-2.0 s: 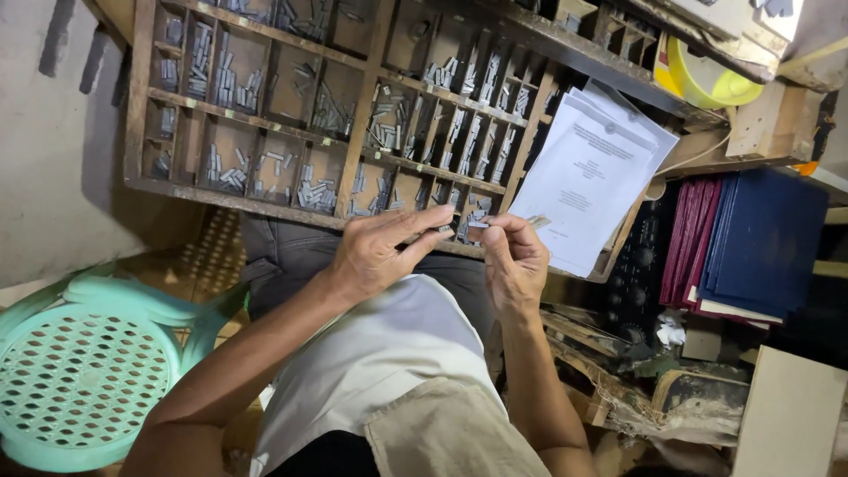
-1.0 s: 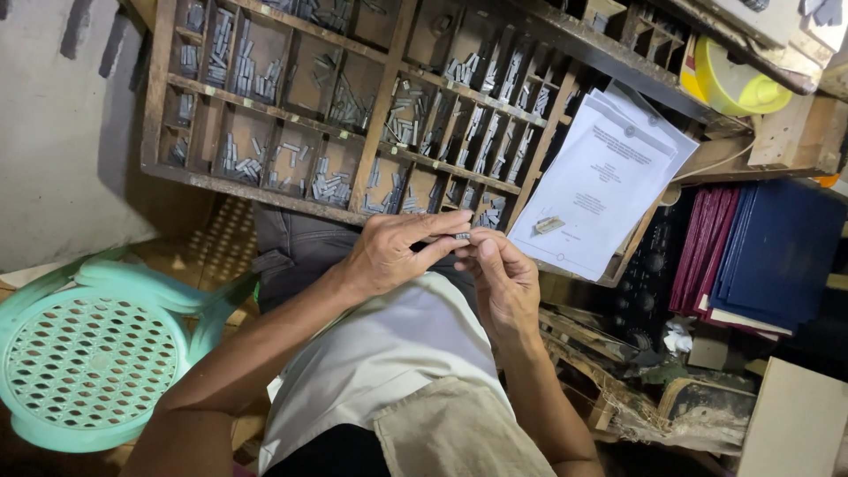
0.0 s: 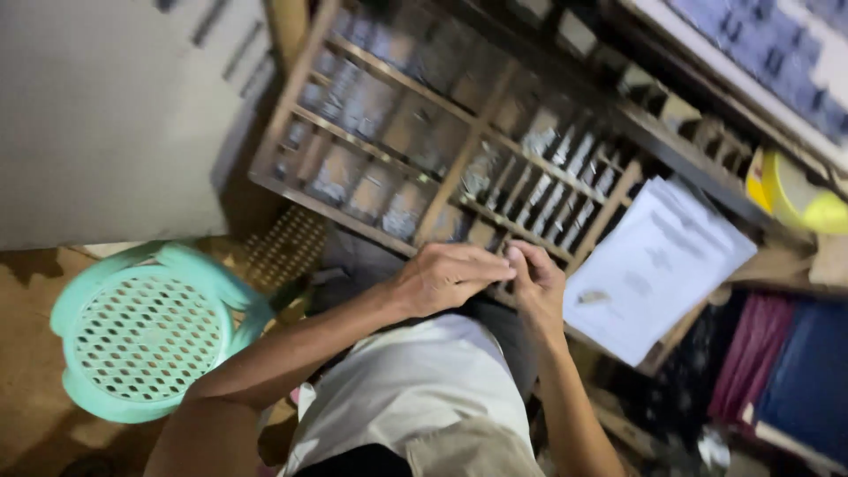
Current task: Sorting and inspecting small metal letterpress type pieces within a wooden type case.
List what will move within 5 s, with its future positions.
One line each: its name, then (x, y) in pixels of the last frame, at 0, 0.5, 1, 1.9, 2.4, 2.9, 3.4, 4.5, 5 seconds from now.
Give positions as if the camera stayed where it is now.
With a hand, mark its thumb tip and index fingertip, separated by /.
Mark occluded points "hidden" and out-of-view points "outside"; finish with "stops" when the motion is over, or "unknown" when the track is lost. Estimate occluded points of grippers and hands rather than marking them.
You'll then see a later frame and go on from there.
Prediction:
row of small metal type pieces: hidden hidden hidden hidden (531, 275) (537, 287) (536, 294) hidden (498, 265)
small metal type piece: hidden hidden hidden hidden (540, 277) (542, 285) (551, 290) hidden hidden
left hand: (498, 271)/(519, 268) (422, 276)/(435, 270) (434, 249)/(434, 253) (494, 239)/(498, 232) (532, 277)/(544, 266) (538, 287)/(564, 273) (528, 296)/(548, 279) (499, 271)/(511, 268) (499, 268)/(513, 248)
right hand: (515, 250)/(510, 243) (401, 147)/(399, 134) (381, 149)/(372, 153) (513, 247)/(507, 239) (547, 279)/(548, 266) (543, 290)/(544, 278) (553, 305)/(560, 280) (528, 218)/(530, 211) (546, 222)/(543, 222)

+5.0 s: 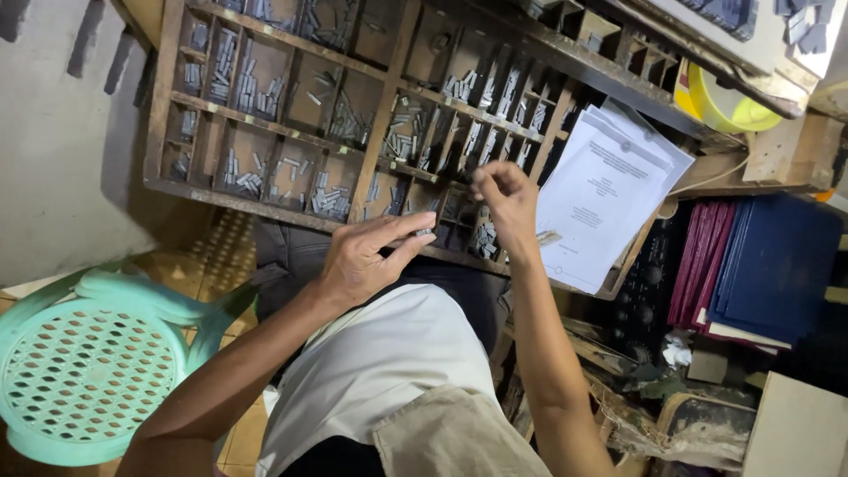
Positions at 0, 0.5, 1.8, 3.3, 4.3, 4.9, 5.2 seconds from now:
row of small metal type pieces: (424, 232) (448, 246) hidden hidden (453, 274) (450, 270) hidden
left hand: (427, 234)/(435, 212) (440, 249)/(452, 229) (420, 241)/(436, 235) (426, 243)/(440, 235) (451, 279)/(472, 260) (442, 273)/(466, 252) (395, 236)/(408, 217)
right hand: (476, 174)/(474, 175) (469, 242)/(468, 230) (472, 196)/(483, 183) (478, 183)/(479, 185) (459, 277)/(457, 259) (461, 272)/(459, 249) (417, 220)/(413, 193)

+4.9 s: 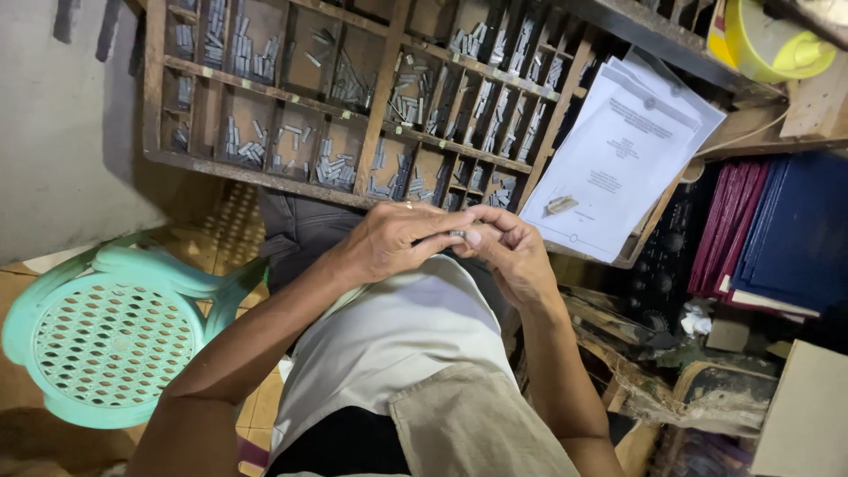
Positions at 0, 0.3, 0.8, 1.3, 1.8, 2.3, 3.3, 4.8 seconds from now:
row of small metal type pieces: (457, 235) hidden hidden hidden (347, 160) (416, 200) (424, 200) outside
small metal type piece: hidden hidden hidden hidden (418, 147) (454, 187) hidden hidden
left hand: (449, 238)/(474, 214) (399, 199)/(411, 178) (277, 141)/(288, 124) (216, 119)/(216, 90) (348, 159)/(353, 129) (415, 202)/(425, 176) (413, 203)/(434, 176) (361, 170)/(346, 118)
right hand: (469, 237)/(466, 214) (421, 182)/(417, 154) (218, 50)/(233, 34) (223, 23)/(231, 16) (426, 150)/(424, 130) (465, 190)/(463, 182) (434, 204)/(433, 198) outside

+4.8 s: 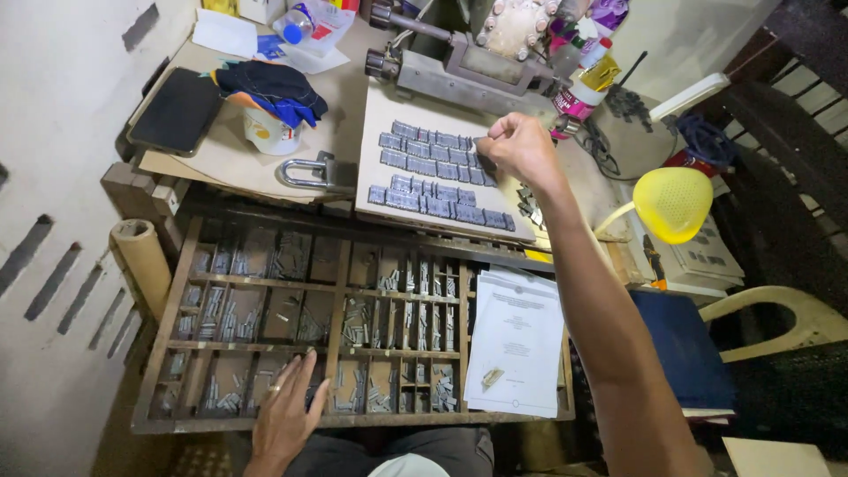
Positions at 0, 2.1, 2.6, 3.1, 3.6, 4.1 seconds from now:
left hand: (328, 391)/(313, 351) (330, 376)/(319, 348) (329, 377)/(320, 349) (327, 383)/(321, 354) (306, 232)/(302, 209) (340, 191)/(348, 176)

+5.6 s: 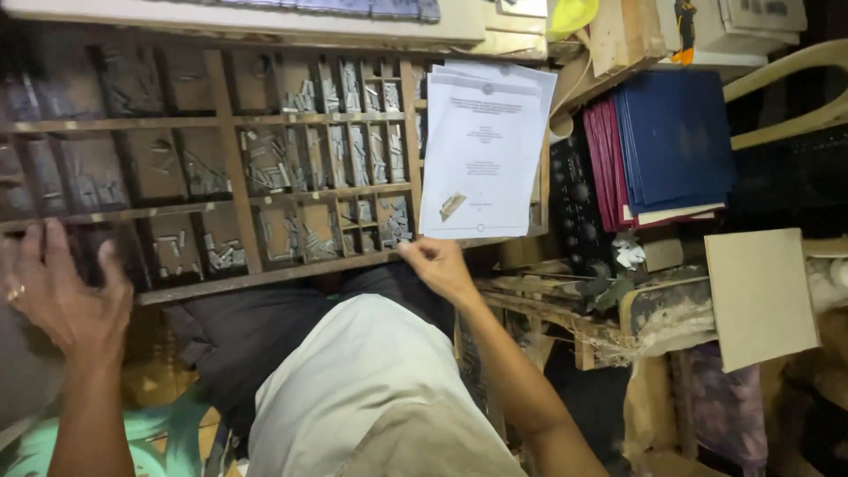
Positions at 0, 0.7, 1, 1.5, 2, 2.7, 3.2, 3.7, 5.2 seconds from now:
small metal type piece: hidden hidden hidden hidden hidden hidden (386, 210) (361, 240) hidden
left hand: (102, 243)/(62, 221) (131, 262)/(70, 234) (173, 284)/(112, 259) (259, 327)/(256, 313) (245, 325)/(250, 315) (245, 319)/(249, 313) (275, 290)/(278, 287) (333, 259)/(330, 240) (5, 287)/outside
right hand: (402, 244)/(418, 265) (408, 237)/(417, 258) (409, 233)/(408, 247) (319, 251)/(324, 245) (388, 144)/(383, 149) (387, 163)/(384, 156) (384, 212)/(385, 197) (369, 236)/(367, 225) (34, 113)/(40, 108)

